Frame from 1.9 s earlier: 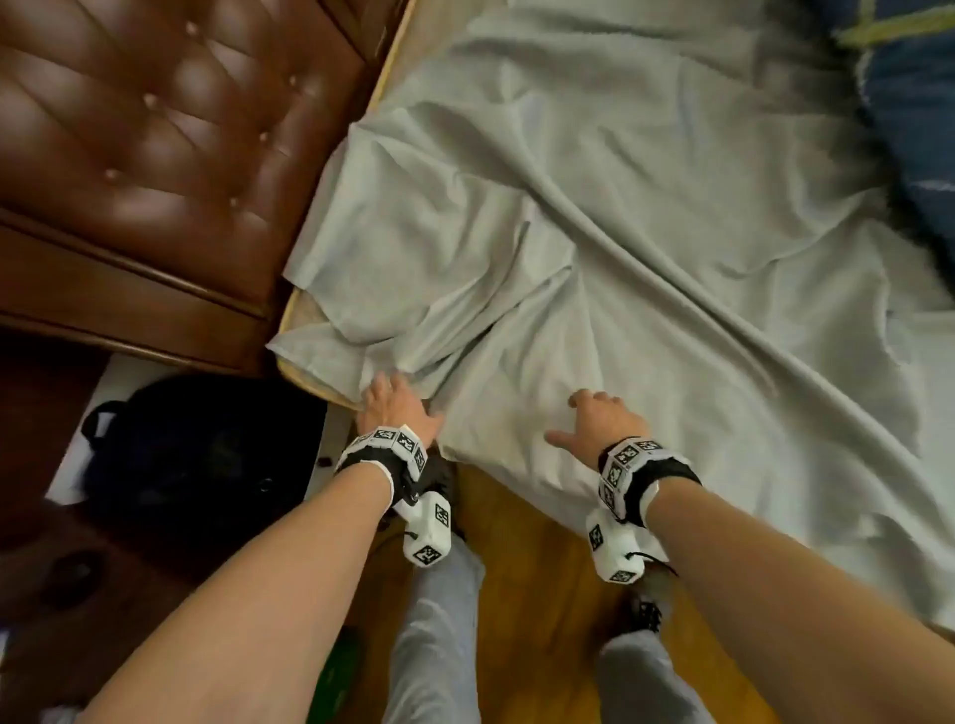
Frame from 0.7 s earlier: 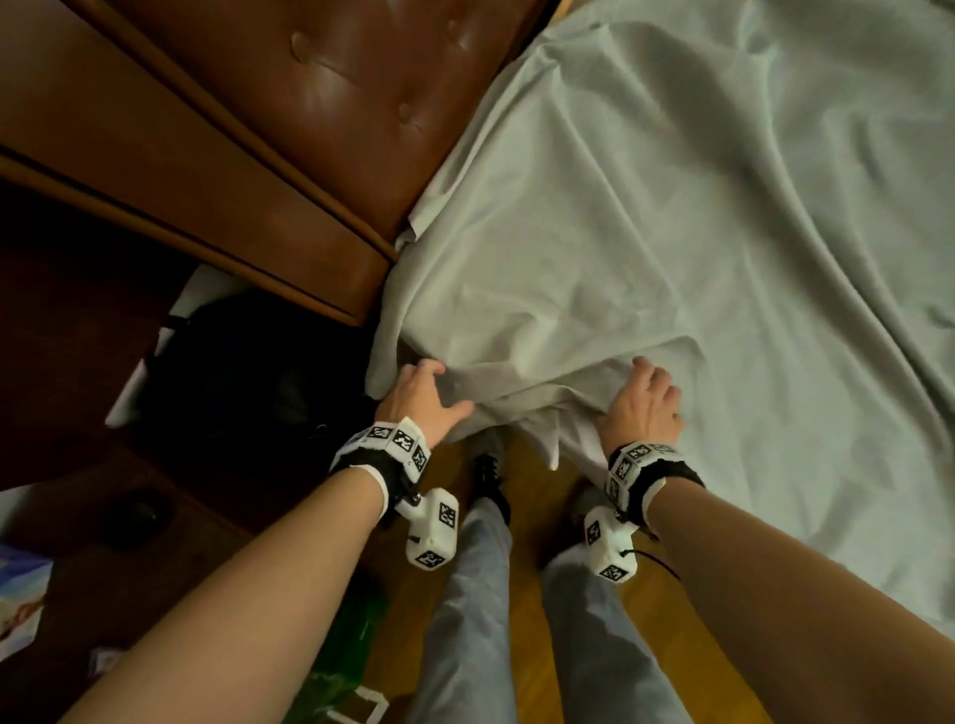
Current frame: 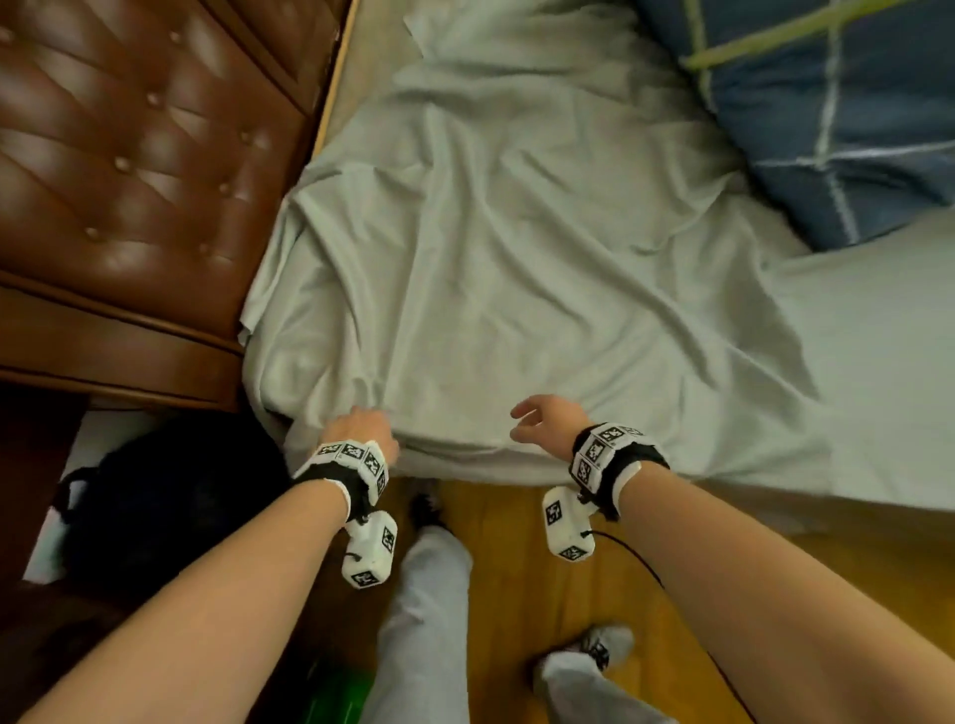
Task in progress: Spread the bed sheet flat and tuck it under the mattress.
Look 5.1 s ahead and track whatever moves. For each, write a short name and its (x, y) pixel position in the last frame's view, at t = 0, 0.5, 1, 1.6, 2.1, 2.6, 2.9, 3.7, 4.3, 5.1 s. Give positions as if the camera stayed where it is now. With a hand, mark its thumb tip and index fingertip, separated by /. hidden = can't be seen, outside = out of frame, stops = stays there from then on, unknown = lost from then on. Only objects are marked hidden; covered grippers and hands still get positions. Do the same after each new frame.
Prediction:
grey bed sheet: (612, 239) (612, 239) (612, 239) outside outside outside outside outside stops
left hand: (385, 441)/(376, 437) outside outside outside outside outside outside outside outside outside
right hand: (511, 434)/(513, 421) outside outside outside outside outside outside outside outside outside

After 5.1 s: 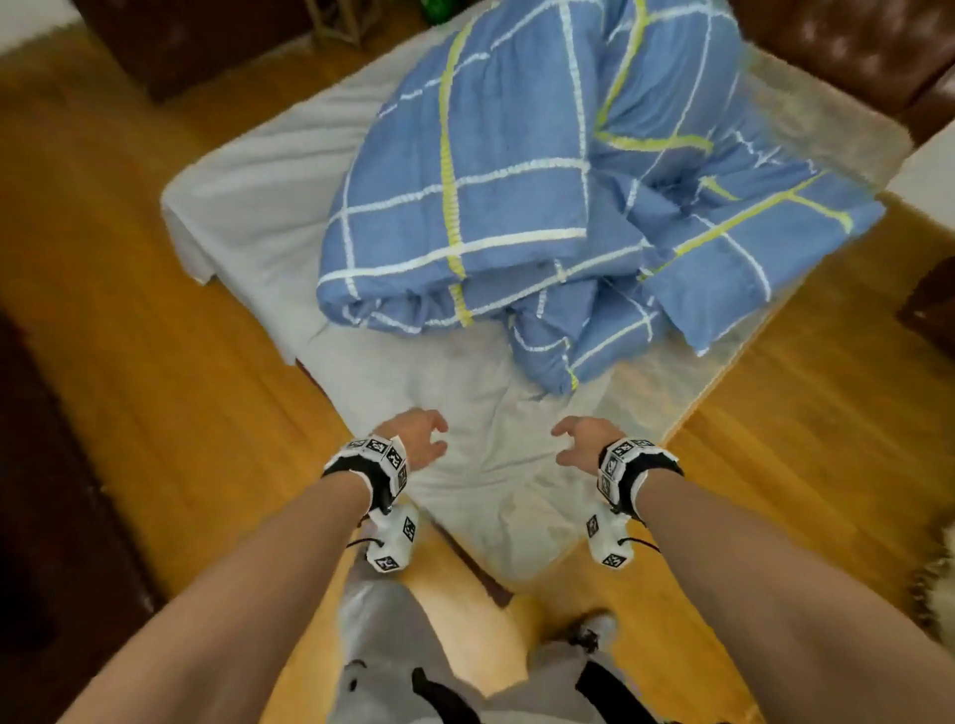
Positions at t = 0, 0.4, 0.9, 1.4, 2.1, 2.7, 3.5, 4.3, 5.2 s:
grey bed sheet: (403, 358) (403, 358) (442, 399) (519, 452) (667, 606) (627, 30) (627, 30) (627, 30) (630, 128)
left hand: (444, 442)/(441, 426) (466, 516)/(458, 498) (464, 500)/(465, 495) (596, 585)/(583, 603) outside outside outside (913, 32)/(885, 39) (755, 125)/(728, 112)
right hand: (557, 457)/(554, 432) (529, 496)/(516, 473) (506, 484)/(509, 481) (613, 530)/(620, 534) (721, 694)/(728, 700) outside outside outside/(936, 15) (751, 104)/(734, 99)

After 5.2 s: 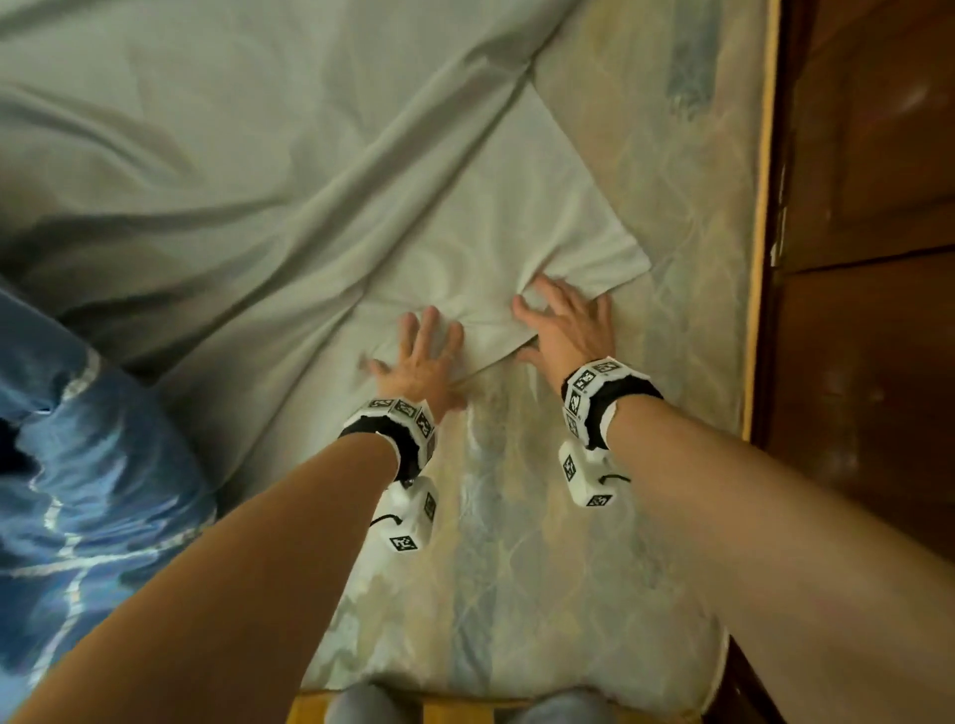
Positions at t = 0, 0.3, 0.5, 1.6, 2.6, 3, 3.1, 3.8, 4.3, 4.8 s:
grey bed sheet: (254, 179) (230, 108) (244, 65) (507, 595) (270, 512) stops
blue plaid duvet: (75, 478) (75, 478) (75, 478) (75, 478) (75, 478) outside outside outside outside outside
left hand: (458, 400)/(455, 326) (453, 352)/(460, 346) (528, 432)/(515, 424) outside outside outside outside outside outside outside
right hand: (524, 356)/(517, 311) (582, 329)/(570, 331) (668, 433)/(652, 429) outside outside outside outside unknown

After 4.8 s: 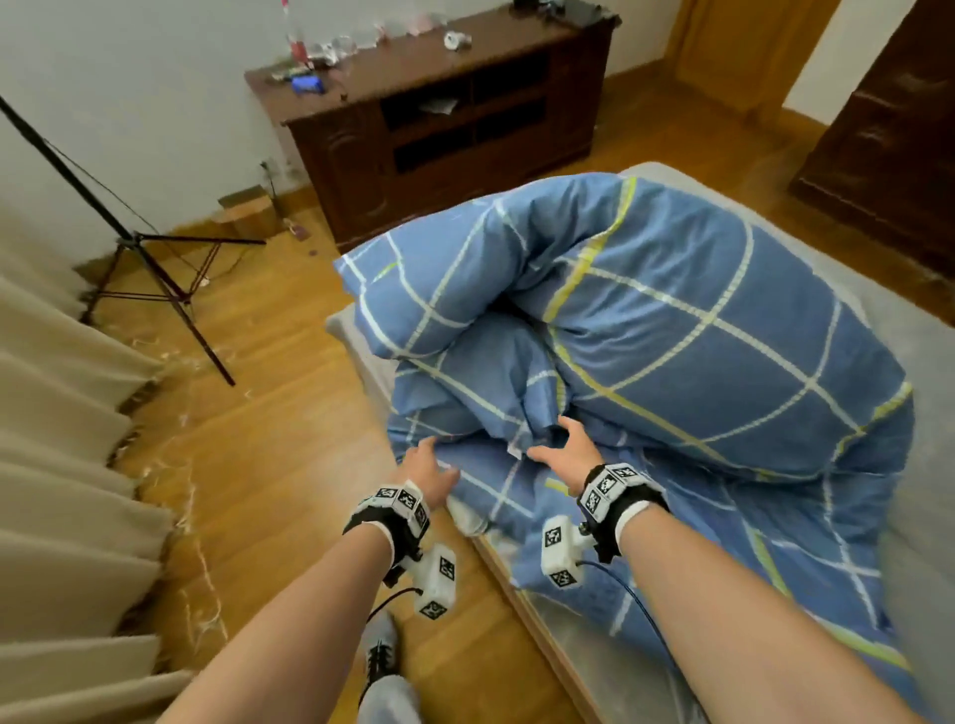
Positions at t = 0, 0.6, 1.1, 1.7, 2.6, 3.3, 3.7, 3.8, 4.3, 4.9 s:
grey bed sheet: (918, 388) (918, 388) (918, 388) (918, 388) (918, 388) (918, 388) (918, 388) (918, 388) (918, 388) (639, 509)
blue plaid duvet: (642, 388) (532, 296) (540, 311) (649, 211) (670, 282) (701, 356) (813, 329) (811, 340) (643, 357) (643, 357)
left hand: (456, 470)/(436, 439) (320, 330)/(303, 329) (437, 392)/(418, 394) (600, 201)/(596, 210) (583, 304)/(577, 296) (600, 429)/(594, 435) (893, 425)/(862, 438) (880, 464)/(852, 449) (697, 501)/(692, 486) (578, 559)/(574, 560)
right hand: (525, 452)/(558, 422) (384, 310)/(410, 268) (470, 344)/(501, 310) (635, 198)/(662, 189) (604, 363)/(653, 371) (661, 523)/(650, 534) outside (934, 501)/outside (753, 620)/(750, 629) (650, 600)/(637, 606)

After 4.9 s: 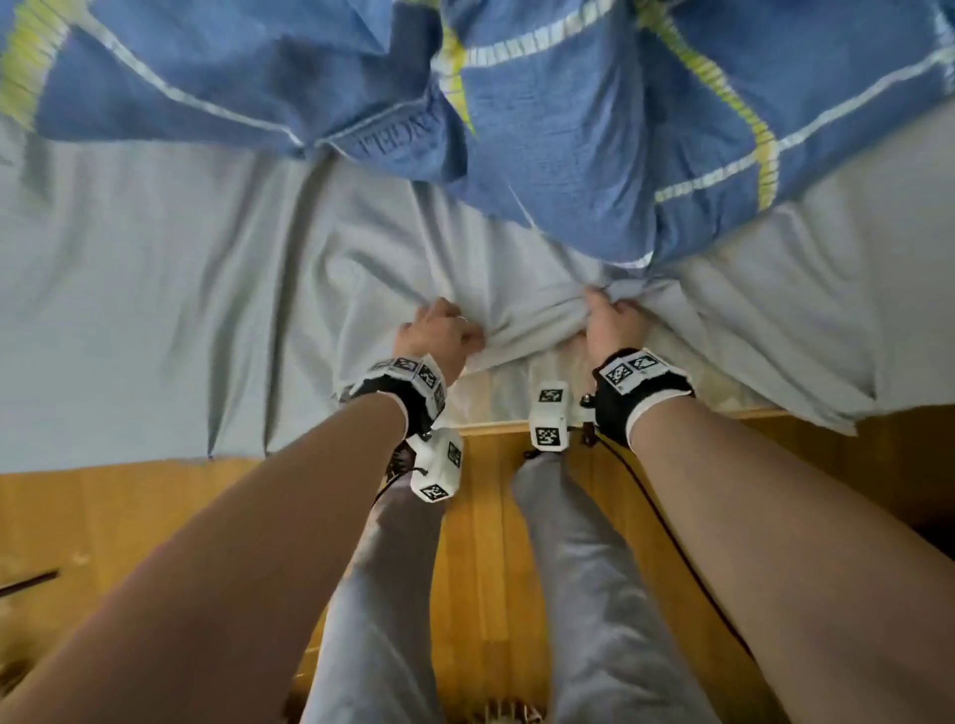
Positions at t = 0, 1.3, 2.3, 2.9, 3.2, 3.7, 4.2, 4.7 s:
grey bed sheet: (448, 254) (500, 459) outside outside outside outside stops
left hand: (481, 340)/(480, 342) (498, 609)/(492, 573) outside outside outside outside outside outside
right hand: (588, 282)/(582, 301) (618, 592)/(605, 599) outside outside outside outside outside outside

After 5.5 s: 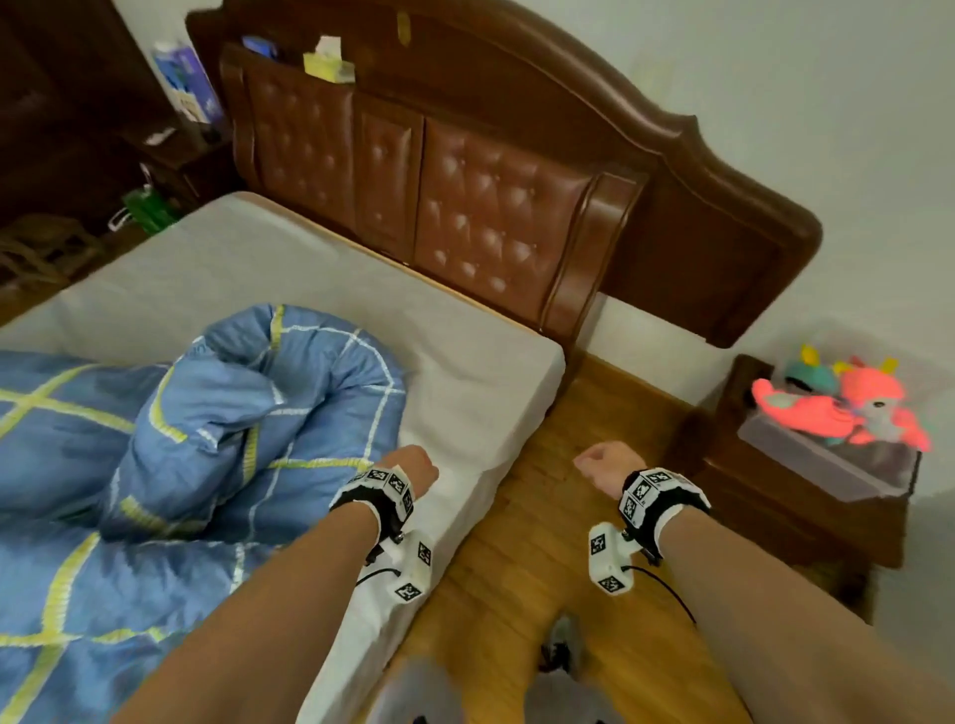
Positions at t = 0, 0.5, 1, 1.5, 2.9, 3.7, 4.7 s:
grey bed sheet: (239, 276) (239, 276) (384, 314) (394, 292) (435, 301) (392, 286) (359, 277)
left hand: (431, 469)/(424, 478) (471, 355)/(450, 364) (467, 357)/(455, 369) (477, 322)/(476, 326) (547, 335)/(540, 329) (457, 312)/(447, 326) (435, 275)/(437, 285)
right hand: (571, 462)/(575, 464) (526, 323)/(532, 326) (509, 338)/(518, 334) (525, 320)/(526, 319) (584, 353)/(585, 359) (496, 314)/(498, 321) (457, 285)/(459, 285)

